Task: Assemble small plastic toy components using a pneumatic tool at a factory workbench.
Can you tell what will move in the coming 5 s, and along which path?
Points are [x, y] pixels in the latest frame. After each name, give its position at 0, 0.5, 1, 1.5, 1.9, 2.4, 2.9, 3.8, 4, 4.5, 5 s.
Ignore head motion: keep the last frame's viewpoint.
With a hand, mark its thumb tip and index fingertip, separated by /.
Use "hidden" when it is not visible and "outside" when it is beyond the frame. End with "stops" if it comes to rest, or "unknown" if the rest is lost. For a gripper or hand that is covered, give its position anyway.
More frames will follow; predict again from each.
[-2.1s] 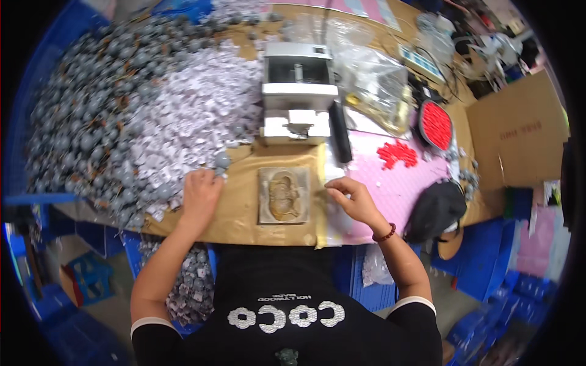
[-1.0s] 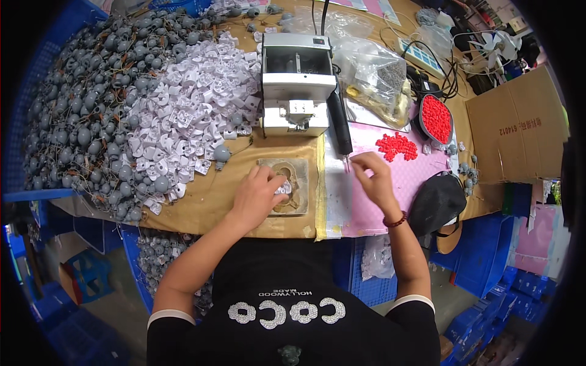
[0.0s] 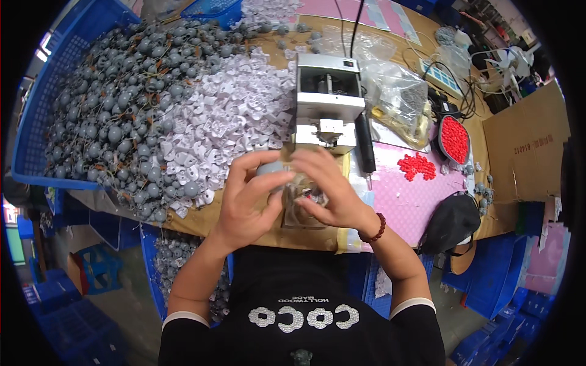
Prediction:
gray ball with cords: [270, 172] [284, 219] hidden hidden hidden hidden hidden hidden hidden [339, 187] [316, 190]
left hand: [274, 190]/[287, 173] [288, 218]/[287, 210] [295, 223]/[299, 214] [300, 220]/[304, 200] [299, 218]/[304, 200] [298, 216]/[304, 199] [297, 213]/[304, 200] [302, 217]/[307, 199] [301, 219]/[308, 198] [300, 215]/[309, 198] [299, 214]/[308, 199]
right hand: [300, 201]/[298, 166] [320, 206]/[317, 198] [319, 208]/[311, 199] [318, 210]/[315, 201] [318, 211]/[316, 203] [316, 210]/[314, 200] [321, 209]/[312, 197] [320, 218]/[313, 202] [326, 214]/[319, 191] [333, 195]/[332, 183] [317, 200]/[317, 185]

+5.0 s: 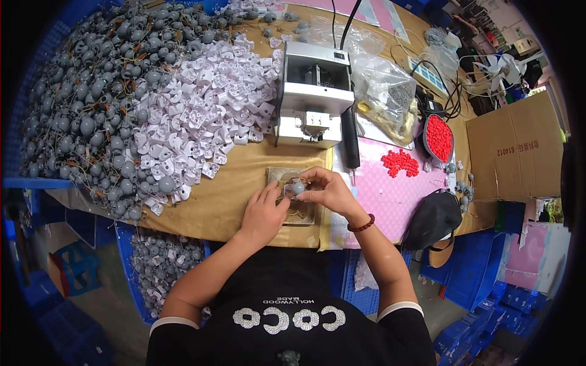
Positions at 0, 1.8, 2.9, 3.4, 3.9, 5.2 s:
black electric screwdriver: [350, 136] [346, 108] [338, 179] [378, 129] [357, 126] [357, 126]
left hand: [279, 211]/[289, 195] [291, 197]/[292, 182] [290, 197]/[290, 185] [290, 196]/[289, 178] [288, 200]/[290, 186] [253, 153]/[254, 146]
right hand: [299, 197]/[298, 181] [309, 124]/[328, 89] [290, 193]/[296, 179] [360, 128]/[363, 124] [307, 183]/[303, 172] [382, 162]/[383, 162]

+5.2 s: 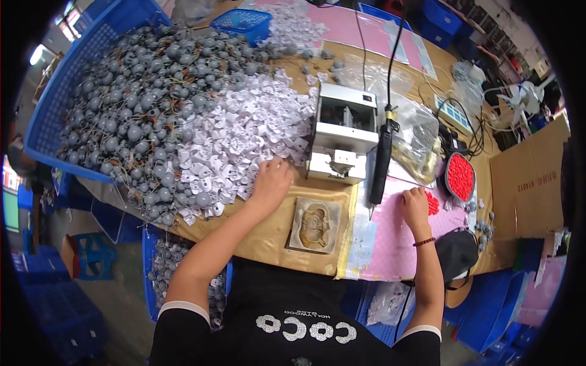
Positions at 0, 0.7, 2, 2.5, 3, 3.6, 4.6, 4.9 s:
gray ball with cords: hidden hidden [174, 154] [319, 253] [290, 246] [299, 251] [344, 210] [322, 216]
left hand: [285, 181]/[286, 175] [311, 230]/[317, 211] [180, 168]/[172, 142] [310, 263]/[330, 239] [298, 251]/[299, 241] [299, 253]/[304, 239] [302, 234]/[314, 221] [303, 236]/[313, 223]
right hand: [404, 199]/[405, 199] [324, 229]/[324, 223] [337, 214]/[341, 195] [334, 229]/[326, 217] [325, 237]/[322, 231] [322, 240]/[315, 226] [340, 218]/[345, 203] [323, 225]/[323, 208]

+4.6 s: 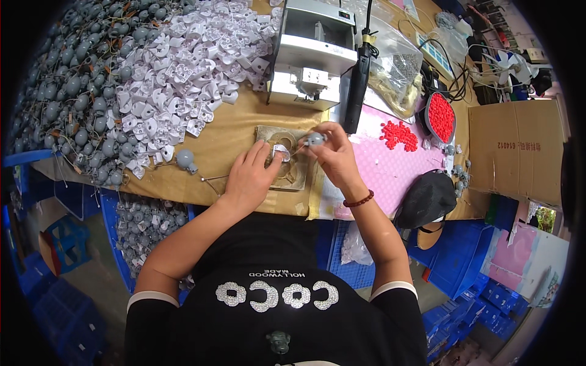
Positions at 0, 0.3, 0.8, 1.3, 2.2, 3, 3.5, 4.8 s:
black electric screwdriver: [357, 91] [357, 91] [357, 91] [356, 91] [341, 73] [340, 121] [344, 121] [366, 88]
gray ball with cords: [315, 140] [289, 147] [292, 139] [288, 143] [287, 141] hidden hidden [271, 142]
white plastic shell: [281, 153] [278, 152] [282, 153] [287, 155] [285, 155] [283, 153] [282, 152] [269, 151]
left hand: [266, 171]/[279, 154] [267, 173]/[278, 156] [278, 161]/[281, 146] [280, 159]/[285, 141] [280, 159]/[284, 142] [279, 159]/[285, 141] [278, 158]/[283, 142] [260, 153]/[264, 135]
right hand: [310, 149]/[315, 132] [290, 158]/[289, 138] [288, 149]/[290, 126] [347, 85]/[368, 74] [300, 85]/[317, 49] [288, 134]/[309, 92] [289, 134]/[311, 92] [353, 92]/[369, 83]

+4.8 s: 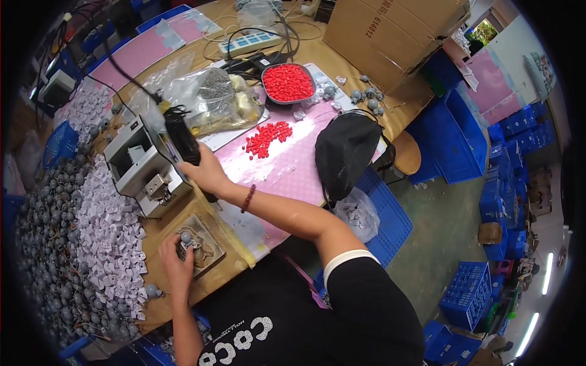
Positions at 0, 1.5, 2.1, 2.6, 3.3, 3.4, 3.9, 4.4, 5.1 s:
black electric screwdriver: [190, 151] [192, 165] stops
gray tray of red bits: [288, 83] [299, 80] [289, 73] [323, 78] stops
gray ball with cords: [151, 291] [151, 291] [151, 291] [151, 291] [151, 291] [151, 291] [151, 291] [151, 291] [133, 301]
white plastic shell: hidden hidden hidden hidden [152, 264] [167, 257] [191, 247] [186, 245] [192, 242]
left hand: [187, 250]/[177, 238] [165, 288]/[152, 271] [159, 294]/[143, 277] [152, 288]/[141, 273] [155, 274]/[151, 266] [170, 269]/[166, 260] [190, 258]/[187, 251] [195, 255]/[178, 241] [145, 300]/[131, 294]
right hand: [183, 165]/[189, 144] [318, 94]/[317, 93] [314, 85]/[309, 84] [336, 93]/[338, 91] [290, 110]/[277, 99] [277, 120]/[266, 110] [246, 151]/[243, 149] [198, 244]/[192, 241] [203, 242]/[189, 236]

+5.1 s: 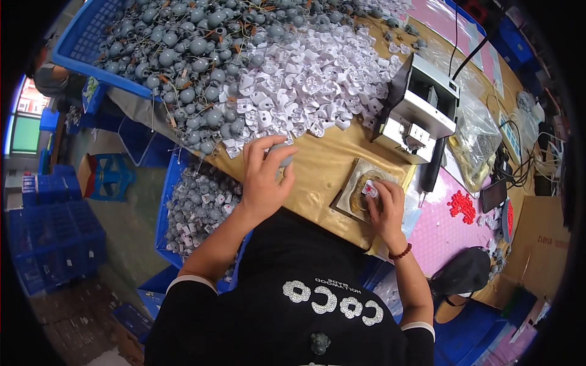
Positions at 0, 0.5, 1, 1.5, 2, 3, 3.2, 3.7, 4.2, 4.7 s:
gray ball with cords: [281, 155] [372, 203] [345, 207] [344, 192] [364, 194] [399, 199] [397, 198] [400, 180] [374, 182] [377, 180]
left hand: [286, 166]/[291, 149] [356, 216]/[373, 205] [342, 215]/[348, 209] [338, 207]/[349, 198] [345, 205]/[358, 190] [349, 202]/[367, 189] [347, 201]/[368, 188] [347, 201]/[368, 188] [352, 199]/[365, 189] [366, 192]/[377, 180]
right hand: [371, 198]/[376, 184] [384, 212]/[379, 196] [378, 200]/[376, 193] [370, 210]/[368, 191] [367, 204]/[368, 193] [404, 205]/[403, 186] [394, 204]/[396, 196] [399, 184]/[398, 170] [367, 190]/[380, 181] [436, 150]/[452, 143]

